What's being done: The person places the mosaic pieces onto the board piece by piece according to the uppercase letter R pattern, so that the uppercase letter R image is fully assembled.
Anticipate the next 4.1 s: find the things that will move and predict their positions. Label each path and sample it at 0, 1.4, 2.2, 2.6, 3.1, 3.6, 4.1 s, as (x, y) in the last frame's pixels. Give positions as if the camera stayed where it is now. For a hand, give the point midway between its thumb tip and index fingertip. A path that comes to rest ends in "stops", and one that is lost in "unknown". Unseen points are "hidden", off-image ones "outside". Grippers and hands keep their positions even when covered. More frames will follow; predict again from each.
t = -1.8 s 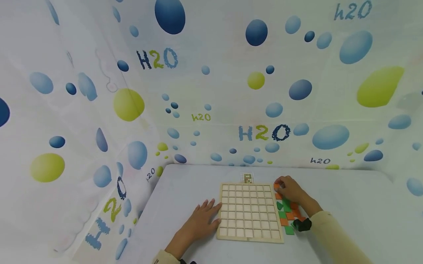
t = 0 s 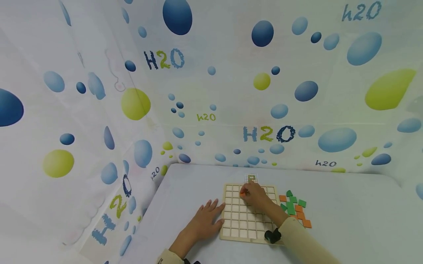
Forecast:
green square tile: (302, 203) (302, 203) (300, 200) (300, 201) (304, 196) (288, 188) (261, 190)
right hand: (236, 195) (300, 202) (293, 200) (294, 200) (297, 196) (281, 188) (254, 190)

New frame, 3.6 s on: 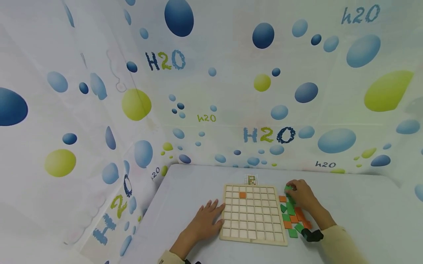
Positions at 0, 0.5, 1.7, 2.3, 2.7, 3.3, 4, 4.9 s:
green square tile: (288, 189) (261, 191) (249, 196) stops
orange square tile: (282, 199) (282, 199) (282, 199) (283, 199) (284, 199) (297, 197) (290, 193) (281, 191)
right hand: (281, 189) (254, 190) (243, 198) (263, 194) (276, 198) (290, 196) (284, 194) (275, 192)

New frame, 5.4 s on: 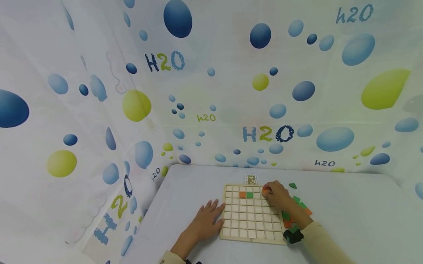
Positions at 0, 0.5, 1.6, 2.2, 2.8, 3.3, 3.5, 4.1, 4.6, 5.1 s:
orange square tile: (266, 191) (257, 194) stops
green quarter-circle tile: (293, 186) (293, 186) (293, 186) (292, 185) (287, 186) (284, 189) (284, 191) (284, 195) (282, 192) (266, 192)
right hand: (258, 191) (250, 194) (263, 189) (286, 186) (284, 185) (277, 190) (276, 191) (278, 196) (275, 193) (260, 194)

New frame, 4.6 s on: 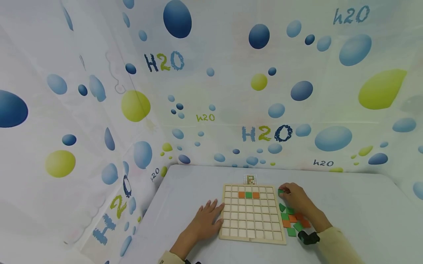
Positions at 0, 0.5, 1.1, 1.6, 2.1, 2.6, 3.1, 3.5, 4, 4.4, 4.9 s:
green quarter-circle tile: (281, 191) (265, 192) (257, 190) (258, 188) (265, 194) stops
green square tile: hidden hidden (295, 204) (295, 204) (295, 204) (295, 204) (295, 204) (295, 204) (293, 199) (293, 198) (284, 195)
right hand: (274, 193) (259, 193) (251, 190) (251, 190) (258, 196) (257, 198) (281, 197) (296, 203) (285, 199) (286, 198) (277, 195)

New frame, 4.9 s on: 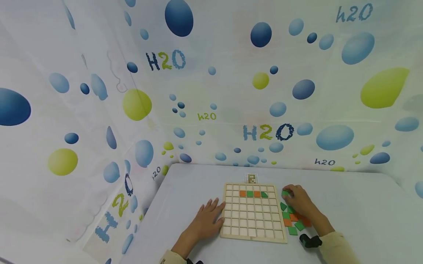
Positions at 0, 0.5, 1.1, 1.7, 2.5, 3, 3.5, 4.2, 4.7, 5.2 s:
green square tile: (286, 194) (285, 194) (277, 190) (247, 198) (242, 200) stops
green square tile: (304, 207) (304, 207) (304, 207) (304, 207) (304, 207) (304, 207) (304, 206) (299, 200) (295, 198) (286, 195)
right hand: (278, 194) (278, 194) (269, 189) (241, 198) (238, 202) (257, 202) (301, 202) (292, 200) (288, 199) (278, 195)

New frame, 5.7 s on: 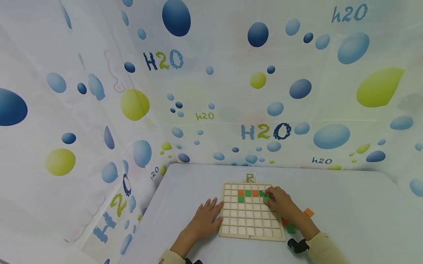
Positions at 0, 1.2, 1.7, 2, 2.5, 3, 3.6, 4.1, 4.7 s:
orange square tile: (309, 213) hidden (308, 212) (308, 208) (309, 206) (306, 206) (298, 199) (284, 193) (257, 198)
right hand: (259, 199) (288, 202) (303, 212) (303, 208) (301, 205) (299, 206) (291, 200) (277, 194) (250, 199)

